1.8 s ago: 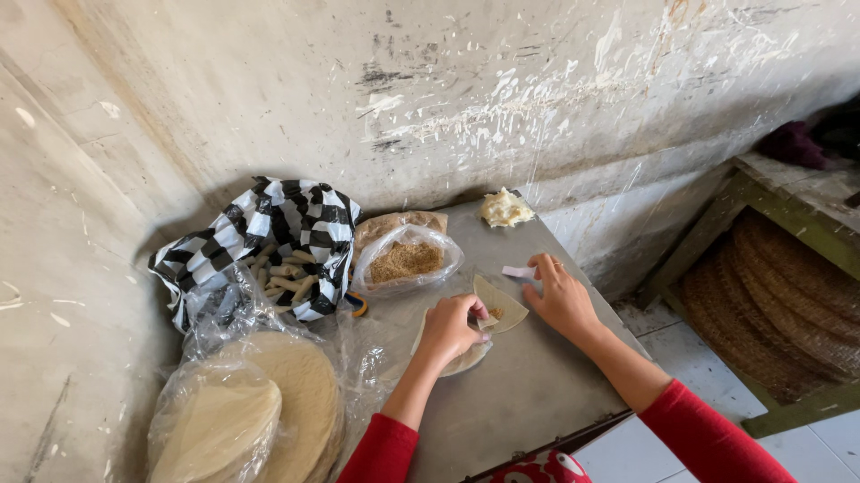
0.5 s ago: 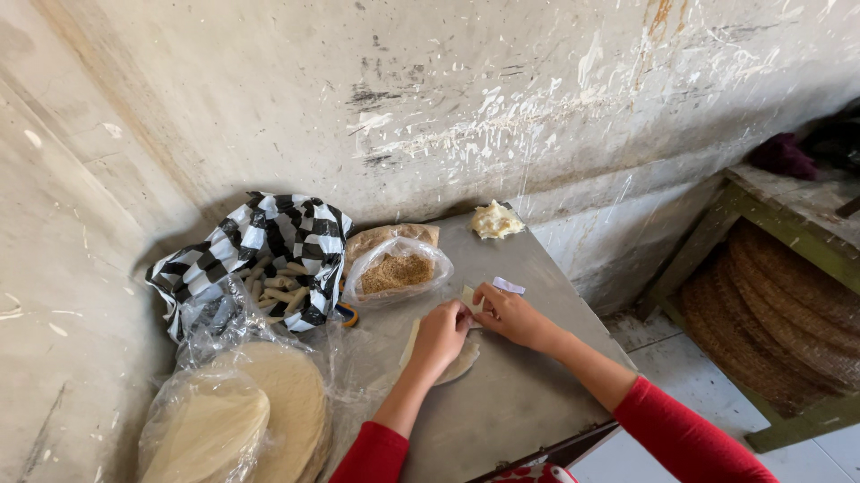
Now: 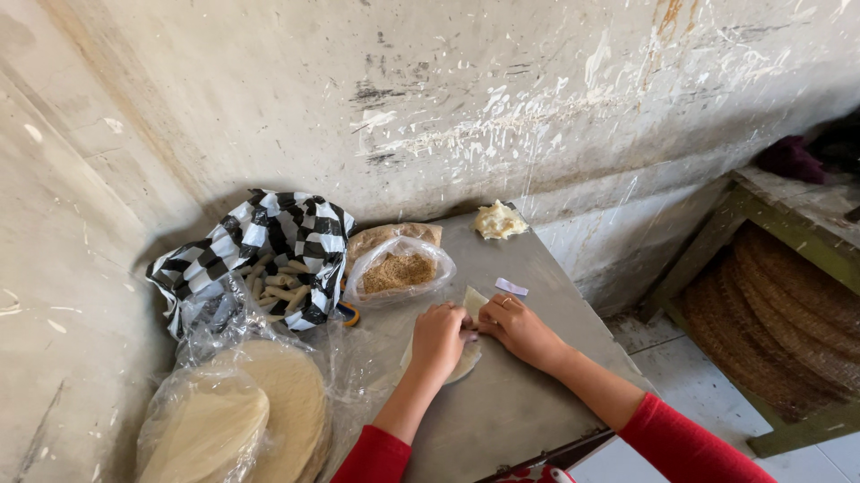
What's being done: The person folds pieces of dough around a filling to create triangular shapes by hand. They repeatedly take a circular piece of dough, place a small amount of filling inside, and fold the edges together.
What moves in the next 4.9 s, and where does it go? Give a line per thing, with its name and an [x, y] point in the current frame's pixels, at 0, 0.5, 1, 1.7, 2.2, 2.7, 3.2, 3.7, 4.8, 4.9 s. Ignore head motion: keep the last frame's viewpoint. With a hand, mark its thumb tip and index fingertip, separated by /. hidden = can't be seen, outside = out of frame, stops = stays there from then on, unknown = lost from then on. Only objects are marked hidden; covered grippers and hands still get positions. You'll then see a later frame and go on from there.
thin triangular dough wrapper: hidden hidden hidden hidden hidden [412, 366] [415, 365] [434, 350] [475, 316] [475, 316]
left hand: [473, 336]/[465, 326] [473, 320]/[464, 319] [470, 328]/[466, 331] [449, 302]/[438, 284] [481, 315]/[482, 306] [520, 358]/[521, 350] [393, 270]/[394, 264] [400, 271]/[400, 267] [465, 322]/[451, 310] [464, 322]/[449, 309]
right hand: [482, 329]/[483, 317] [484, 320]/[486, 312] [483, 329]/[485, 322] [491, 312]/[470, 286] [463, 304]/[452, 275] [346, 252]/[349, 244] [435, 394]/[429, 380] [439, 337]/[433, 336] [525, 249]/[489, 228] [524, 249]/[491, 226]

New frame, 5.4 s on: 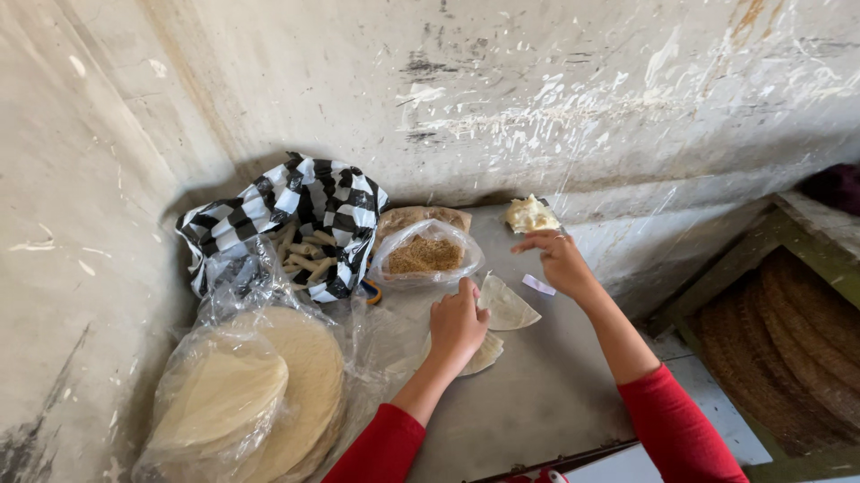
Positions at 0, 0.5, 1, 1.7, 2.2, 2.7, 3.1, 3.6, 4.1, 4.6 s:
small white scoop: [539, 284] [539, 284] [539, 284] [539, 284] [541, 287] [482, 278] [509, 313] [536, 328] [520, 286] [500, 285]
left hand: [486, 312]/[475, 296] [486, 312]/[474, 295] [484, 313]/[475, 295] [487, 313]/[476, 297] [489, 313]/[476, 295] [495, 287]/[497, 284] [491, 289]/[490, 280] [532, 344]/[524, 318] [503, 294]/[503, 290] [500, 295]/[503, 290]
right hand: [549, 256]/[514, 249] [529, 285]/[494, 277] [523, 303]/[488, 276] [543, 282]/[540, 246] [548, 306]/[544, 269] [496, 297]/[502, 261] [512, 281]/[506, 236] [518, 275]/[515, 239] [532, 261]/[531, 229] [516, 290]/[501, 255]

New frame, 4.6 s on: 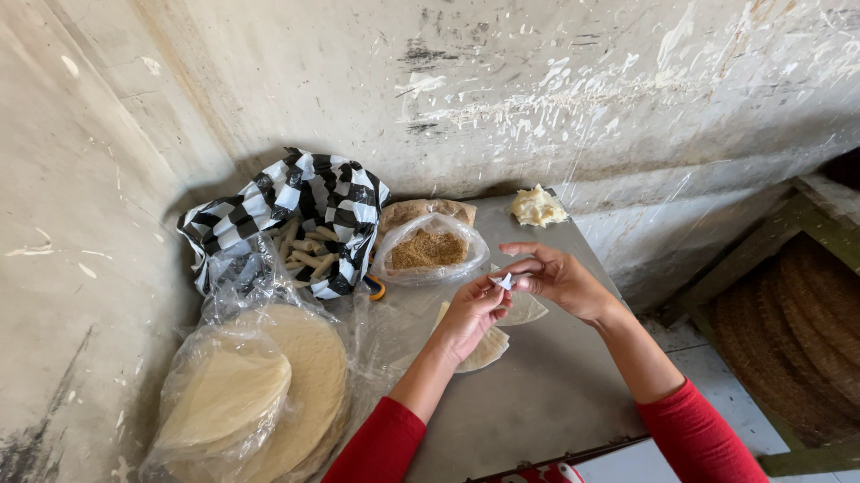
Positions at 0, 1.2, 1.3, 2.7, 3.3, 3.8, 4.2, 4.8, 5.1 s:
small white scoop: [503, 280] [473, 267] [458, 258] [441, 249] [516, 307] [530, 291] [541, 278] [564, 264] [564, 290]
left hand: [503, 289]/[507, 284] [475, 278]/[476, 280] [502, 291]/[495, 299] [529, 328]/[515, 331] [480, 311]/[467, 291] [484, 302]/[470, 294] [496, 314]/[478, 308] [499, 316]/[493, 293] [506, 314]/[494, 293]
right hand: [519, 285]/[503, 249] [481, 254]/[476, 223] [471, 253]/[464, 224] [457, 252]/[466, 229] [536, 309]/[531, 285] [548, 313]/[514, 301] [571, 286]/[550, 257] [574, 273]/[578, 247] [580, 279]/[577, 237]

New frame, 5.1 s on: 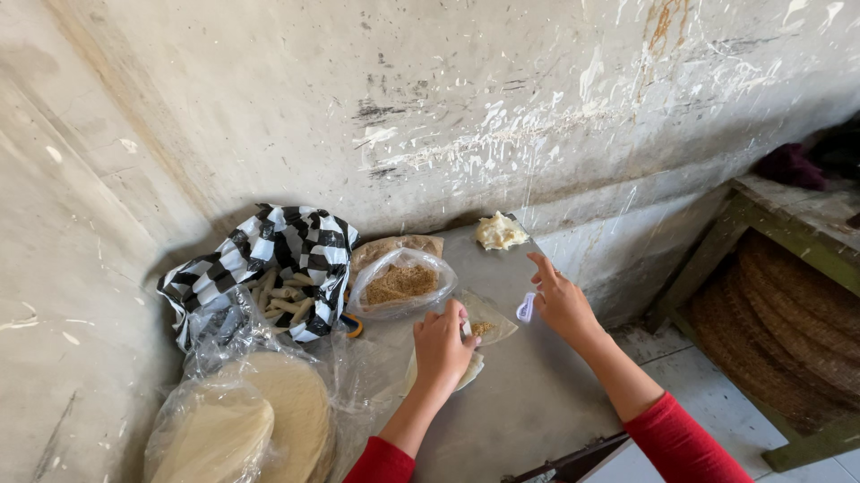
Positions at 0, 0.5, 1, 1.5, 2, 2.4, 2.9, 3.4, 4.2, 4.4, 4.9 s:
small white scoop: [527, 307] [508, 303] [487, 299] [476, 300] [486, 299] [493, 298] [501, 293] stops
thin triangular dough wrapper: [486, 321] [482, 320] [480, 316] [476, 318] [476, 315] [477, 319] [477, 317] [472, 309] stops
left hand: [477, 337]/[463, 317] [475, 341]/[467, 314] [478, 344]/[477, 332] [478, 339]/[476, 336] [479, 341]/[475, 332] [480, 339]/[478, 335] [478, 334]/[474, 331] [474, 325]/[463, 322] [472, 322]/[464, 324] [467, 322]/[465, 322] [465, 316]/[457, 318]
right hand: [541, 295]/[532, 256] [501, 323]/[493, 284] [497, 321]/[486, 285] [493, 330]/[478, 288] [489, 337]/[475, 289] [511, 302]/[503, 267] [496, 346]/[473, 302] [480, 323]/[474, 292] [482, 320]/[478, 284] [483, 320]/[468, 289] [478, 312]/[474, 278]

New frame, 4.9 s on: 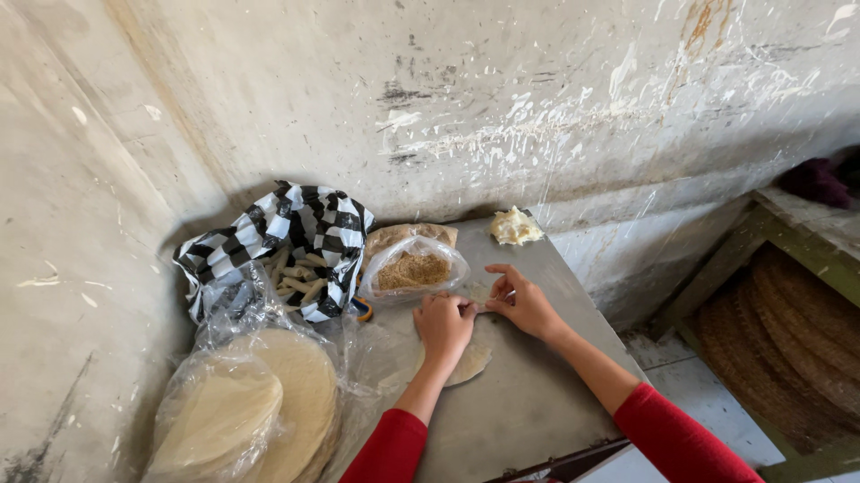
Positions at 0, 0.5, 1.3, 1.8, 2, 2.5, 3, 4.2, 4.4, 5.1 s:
thin triangular dough wrapper: [480, 303] [476, 297] [476, 285] [473, 279] [477, 278] [421, 248] hidden hidden hidden hidden
thin triangular dough wrapper: hidden [465, 359] [465, 359] [465, 359] [465, 359] [465, 359] [465, 359] [442, 355] [454, 324] [493, 292]
left hand: [475, 306]/[467, 307] [465, 295]/[459, 285] [453, 292]/[446, 268] [455, 291]/[447, 268] [456, 292]/[447, 270] [470, 303]/[470, 302] [459, 291]/[459, 291] [442, 274]/[442, 270] [444, 274]/[445, 272] [486, 306]/[482, 297]
right hand: [489, 303]/[487, 268] [506, 313]/[475, 271] [503, 294]/[478, 249] [494, 281]/[477, 242] [492, 281]/[481, 246] [419, 270]/[413, 240] [448, 278]/[458, 244] [449, 375]/[432, 332] [466, 323]/[464, 289] [514, 287]/[510, 251]

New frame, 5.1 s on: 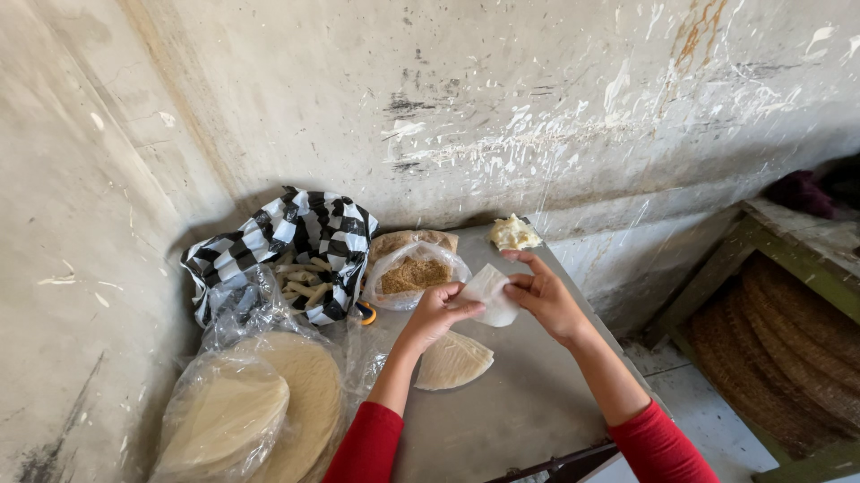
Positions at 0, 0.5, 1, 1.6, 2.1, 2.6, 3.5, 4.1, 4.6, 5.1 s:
thin triangular dough wrapper: [489, 295] [490, 312] stops
left hand: [482, 308]/[478, 301] [479, 307]/[462, 308] [484, 322]/[471, 322] [479, 324]/[468, 308] stops
right hand: [509, 290]/[505, 255] [504, 330]/[485, 286] [521, 286]/[502, 267] [511, 300]/[477, 287] [514, 301]/[481, 284] [543, 248]/[512, 223] [517, 292]/[481, 288] [522, 304]/[483, 303] [520, 295]/[487, 295] [513, 302]/[483, 305]

